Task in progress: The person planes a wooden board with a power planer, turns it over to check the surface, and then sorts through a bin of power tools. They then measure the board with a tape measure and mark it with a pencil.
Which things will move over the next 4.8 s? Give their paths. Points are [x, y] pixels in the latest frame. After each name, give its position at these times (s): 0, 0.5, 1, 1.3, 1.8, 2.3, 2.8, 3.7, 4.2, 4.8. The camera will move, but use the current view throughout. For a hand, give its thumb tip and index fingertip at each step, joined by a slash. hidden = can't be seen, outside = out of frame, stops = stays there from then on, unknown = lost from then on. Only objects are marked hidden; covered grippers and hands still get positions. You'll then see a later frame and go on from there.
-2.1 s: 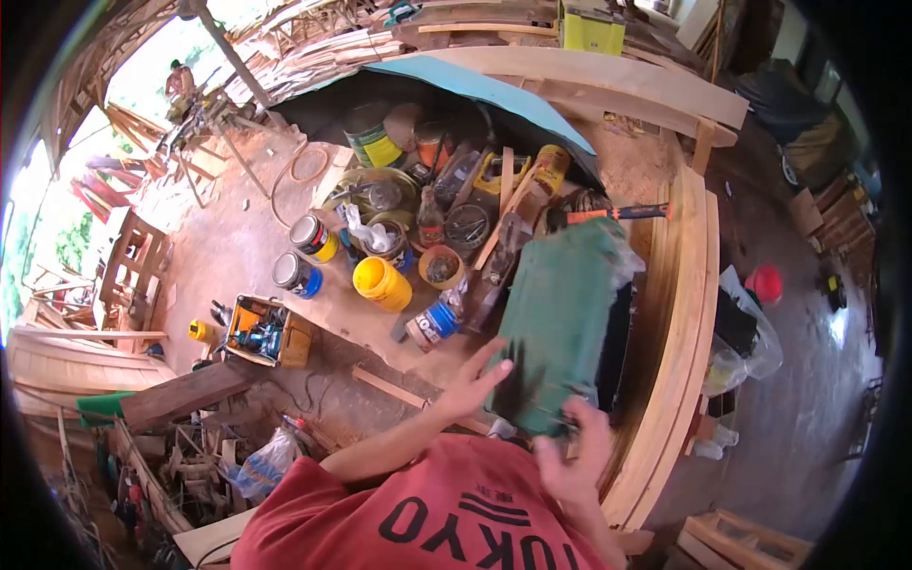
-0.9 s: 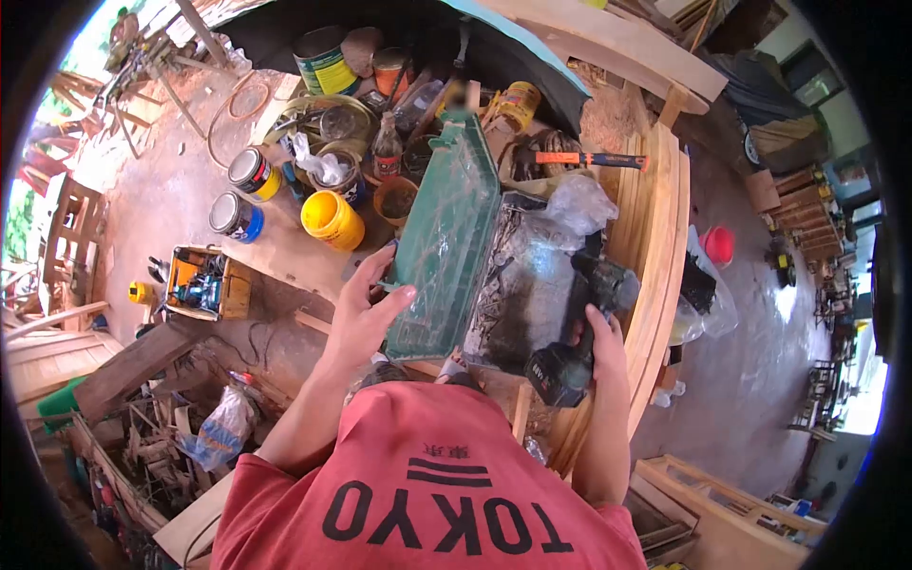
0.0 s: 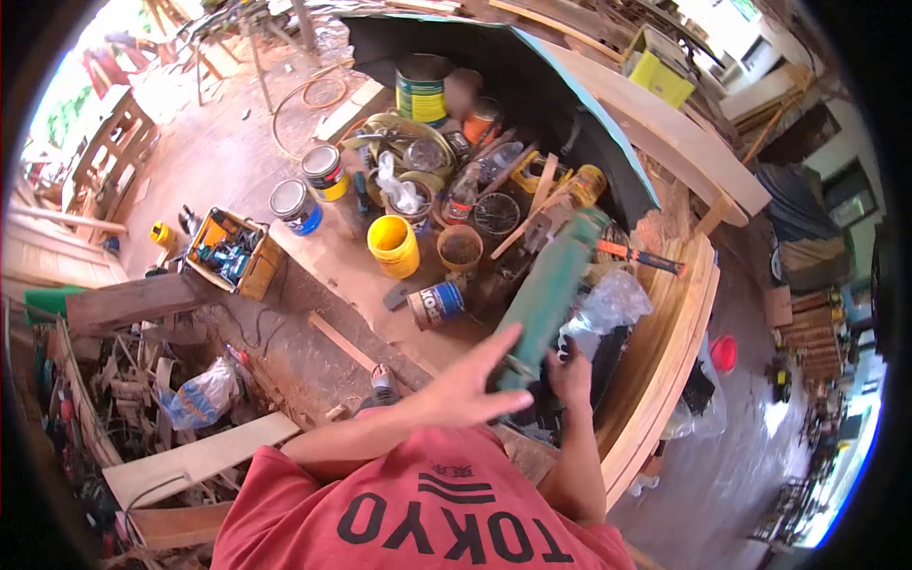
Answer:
green toolbox lid: [550, 299] [564, 351] [564, 351] [564, 351] [564, 351] [564, 351] [564, 351] hidden hidden hidden
left hand: [519, 400]/[516, 330] [452, 478]/[469, 465] [271, 359]/[286, 344] [221, 320]/[224, 323] [215, 259]/[219, 263] [216, 211]/[216, 216] [251, 159]/[243, 161] [262, 100]/[260, 107] [309, 40]/[308, 45] [326, 23]/[324, 28]
right hand: [552, 350]/[567, 338] [647, 388]/[654, 379] [357, 298]/[383, 279] [251, 293]/[266, 271] [234, 194]/[249, 183] [255, 155]/[274, 151] [269, 119]/[286, 122] [325, 124]/[327, 131] [403, 20]/[403, 23] [381, 25]/[381, 28]

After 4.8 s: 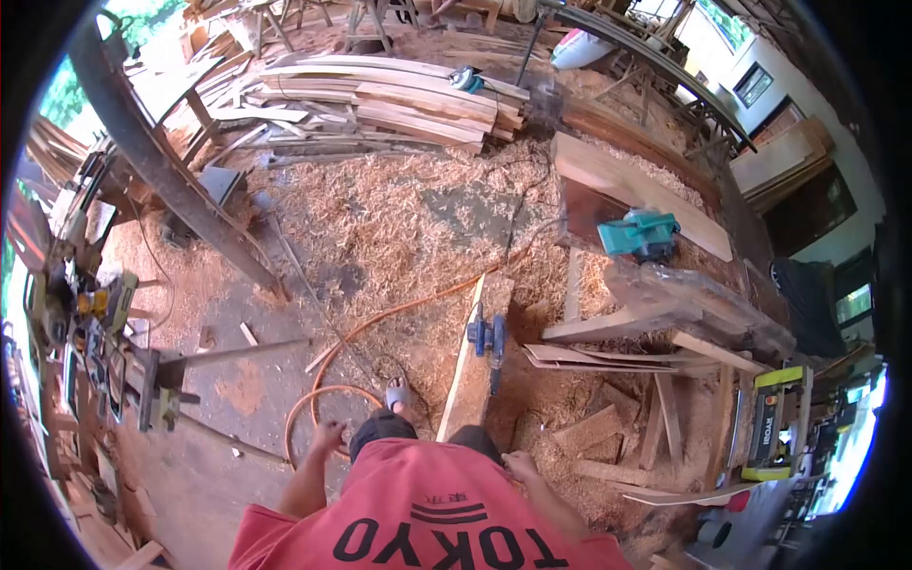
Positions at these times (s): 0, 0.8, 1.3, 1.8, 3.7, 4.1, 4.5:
left hand: [349, 427]/[347, 429] [375, 247]/[366, 256] [527, 128]/[517, 137] [578, 160]/[570, 171] unknown
right hand: [503, 456]/[504, 462] [483, 264]/[489, 279] [524, 236]/[521, 245] [492, 200]/[481, 210] unknown

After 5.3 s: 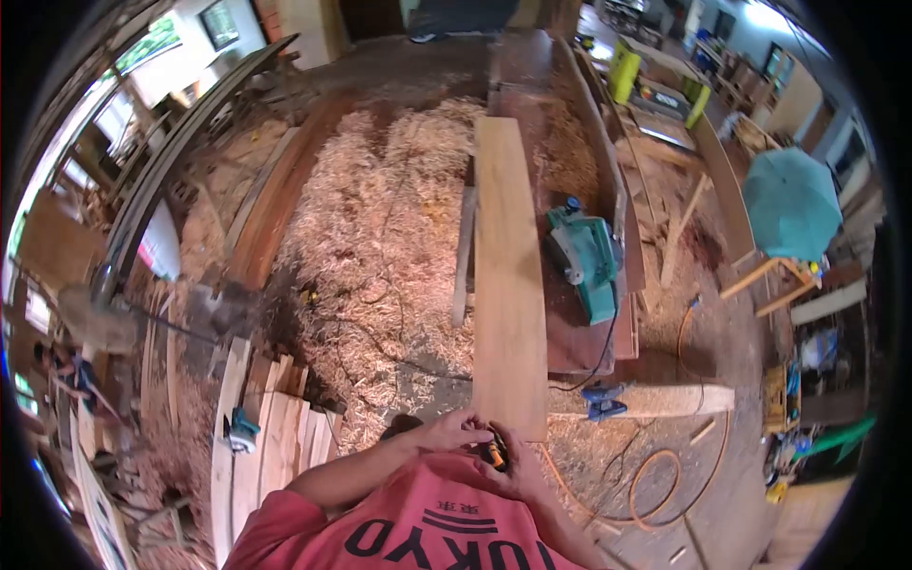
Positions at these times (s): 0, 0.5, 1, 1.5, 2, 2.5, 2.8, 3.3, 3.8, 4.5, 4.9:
black and orange tape measure with yellow blade: [494, 452] [516, 469] [468, 433] [480, 443] [496, 414] [514, 461] [511, 461] [507, 460] [497, 455] [475, 452] [497, 445]
left hand: [489, 436]/[482, 433] [463, 202]/[461, 206] [471, 200]/[480, 211] [494, 201]/[499, 205] [503, 186]/[502, 190] [516, 233]/[514, 230] [525, 332]/[532, 322] [516, 423]/[555, 405] [514, 422]/[544, 403] [513, 425]/[549, 406] [512, 425]/[551, 406]
right hand: [480, 465]/[497, 425] [504, 476]/[522, 468] [455, 428]/[473, 423] [466, 448]/[489, 439] [480, 420]/[506, 412] [499, 461]/[523, 448] [496, 458]/[519, 451] [499, 452]/[516, 448] [484, 451]/[499, 449] [469, 447]/[475, 445] [494, 447]/[498, 444]

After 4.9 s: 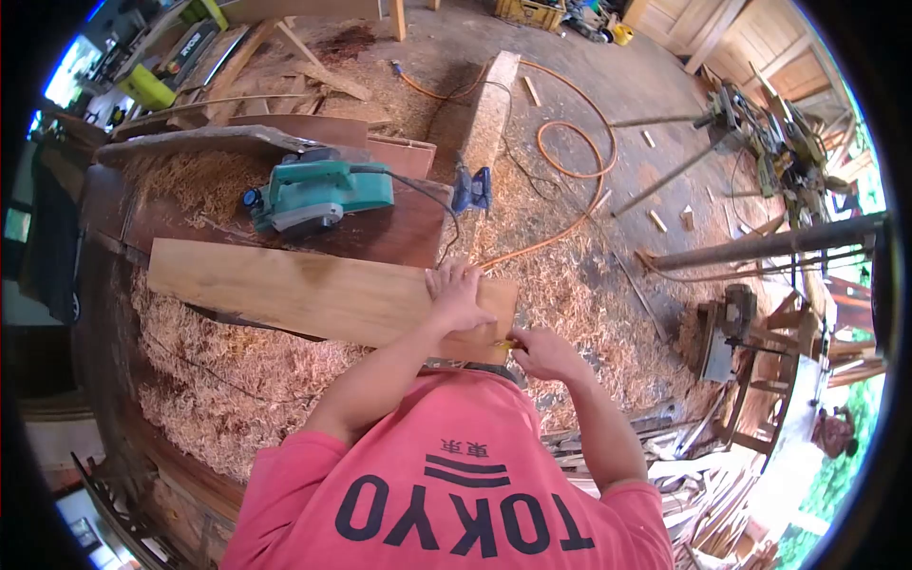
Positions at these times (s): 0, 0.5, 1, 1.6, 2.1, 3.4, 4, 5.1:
black and orange tape measure with yellow blade: [514, 345] hidden hidden hidden hidden hidden [484, 384] [495, 346]
left hand: [492, 322]/[477, 273] [491, 320]/[477, 273] [490, 319]/[478, 273] [488, 319]/[479, 276] [489, 319]/[480, 273] [488, 318]/[481, 274] [477, 392]/[473, 385] [247, 279]/[248, 281]
right hand: [517, 350]/[512, 341] [509, 297]/[509, 292] [504, 288]/[506, 283] [505, 317]/[505, 312] [497, 365]/[497, 352] [500, 352]/[499, 342] [476, 389]/[486, 374] [494, 361]/[485, 328]

